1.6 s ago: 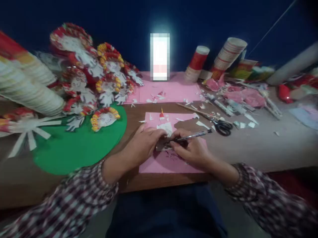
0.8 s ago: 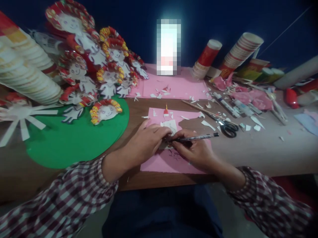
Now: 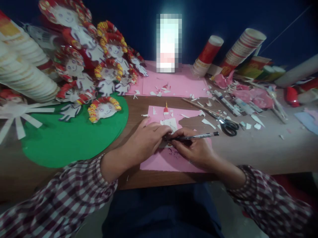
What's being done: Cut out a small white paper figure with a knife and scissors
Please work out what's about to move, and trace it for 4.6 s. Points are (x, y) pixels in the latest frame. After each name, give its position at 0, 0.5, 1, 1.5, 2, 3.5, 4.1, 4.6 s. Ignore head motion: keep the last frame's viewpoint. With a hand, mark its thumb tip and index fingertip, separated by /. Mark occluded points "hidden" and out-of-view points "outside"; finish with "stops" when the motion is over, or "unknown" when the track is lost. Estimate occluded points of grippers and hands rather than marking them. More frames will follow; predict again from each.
black and clear pen: (195, 136) (195, 137) (195, 136) (197, 135) (198, 134) (201, 131) (242, 129) (190, 133)
right hand: (173, 142)/(170, 139) (173, 141)/(170, 139) (173, 141)/(172, 140) (175, 141)/(174, 140) (176, 140)/(177, 140) (178, 137)/(179, 137) (212, 118)/(208, 117) (175, 131)/(169, 129)

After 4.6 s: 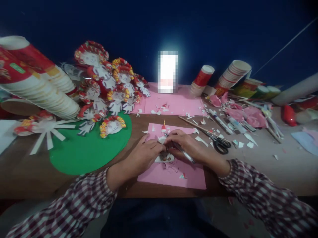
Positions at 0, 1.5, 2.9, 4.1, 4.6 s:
black and clear pen: (182, 151) (178, 150) (181, 152) (185, 153) (183, 141)

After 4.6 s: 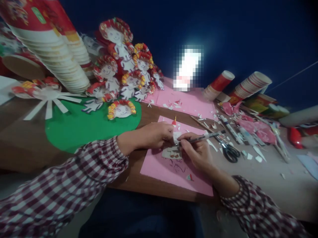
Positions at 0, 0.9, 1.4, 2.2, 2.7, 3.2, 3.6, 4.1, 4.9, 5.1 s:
black and clear pen: (200, 138) (198, 143) stops
right hand: (182, 139)/(179, 141) (177, 144)/(177, 147) (176, 144)/(176, 147) (175, 145)/(176, 148) (176, 144)/(176, 147) (175, 145)/(175, 148) (175, 146)/(175, 148) (174, 146)/(175, 149) stops

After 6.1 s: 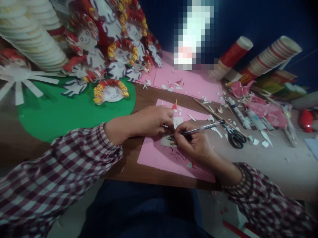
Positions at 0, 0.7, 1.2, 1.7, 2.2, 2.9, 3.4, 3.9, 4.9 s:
black and clear pen: (200, 128) (207, 117) (206, 123) (200, 125) (218, 115) (200, 127) (199, 128) (197, 128) (196, 131)
left hand: (168, 129)/(169, 133) (169, 130)/(173, 134) (166, 127)/(174, 133) (164, 129)/(170, 134) (165, 129)/(174, 133) stops
right hand: (175, 134)/(176, 138) (192, 118)/(192, 123) (184, 129)/(185, 131) (181, 129)/(180, 133) (201, 114)/(194, 113) (187, 118)/(182, 114) (185, 121)/(180, 120) (184, 121)/(180, 123) (185, 122)/(182, 126)

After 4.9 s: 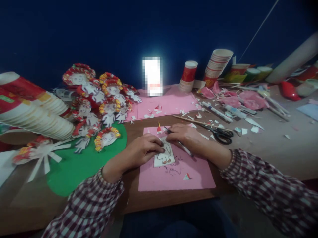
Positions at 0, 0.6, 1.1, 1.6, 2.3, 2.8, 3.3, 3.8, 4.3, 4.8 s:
black and clear pen: (181, 143) (180, 143) (179, 143) (178, 145) (174, 145) stops
left hand: (159, 151)/(165, 153) (160, 151)/(166, 153) (159, 151)/(166, 153) (159, 151)/(164, 154) (160, 151)/(164, 153) (161, 163)/(166, 158) (178, 182)/(168, 162) (176, 185)/(166, 163) (176, 184)/(165, 164) (174, 183)/(164, 166)
right hand: (169, 140)/(169, 144) (169, 140)/(169, 143) (168, 140)/(168, 142) (165, 149)/(163, 142) (162, 153)/(162, 142) stops

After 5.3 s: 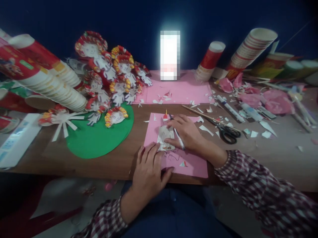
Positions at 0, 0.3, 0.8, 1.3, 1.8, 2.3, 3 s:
left hand: (171, 166)/(165, 153) (171, 166)/(165, 154) (171, 166)/(165, 154) (170, 166)/(165, 151) (170, 166)/(165, 152) (171, 166)/(164, 152) (150, 150)/(155, 145)

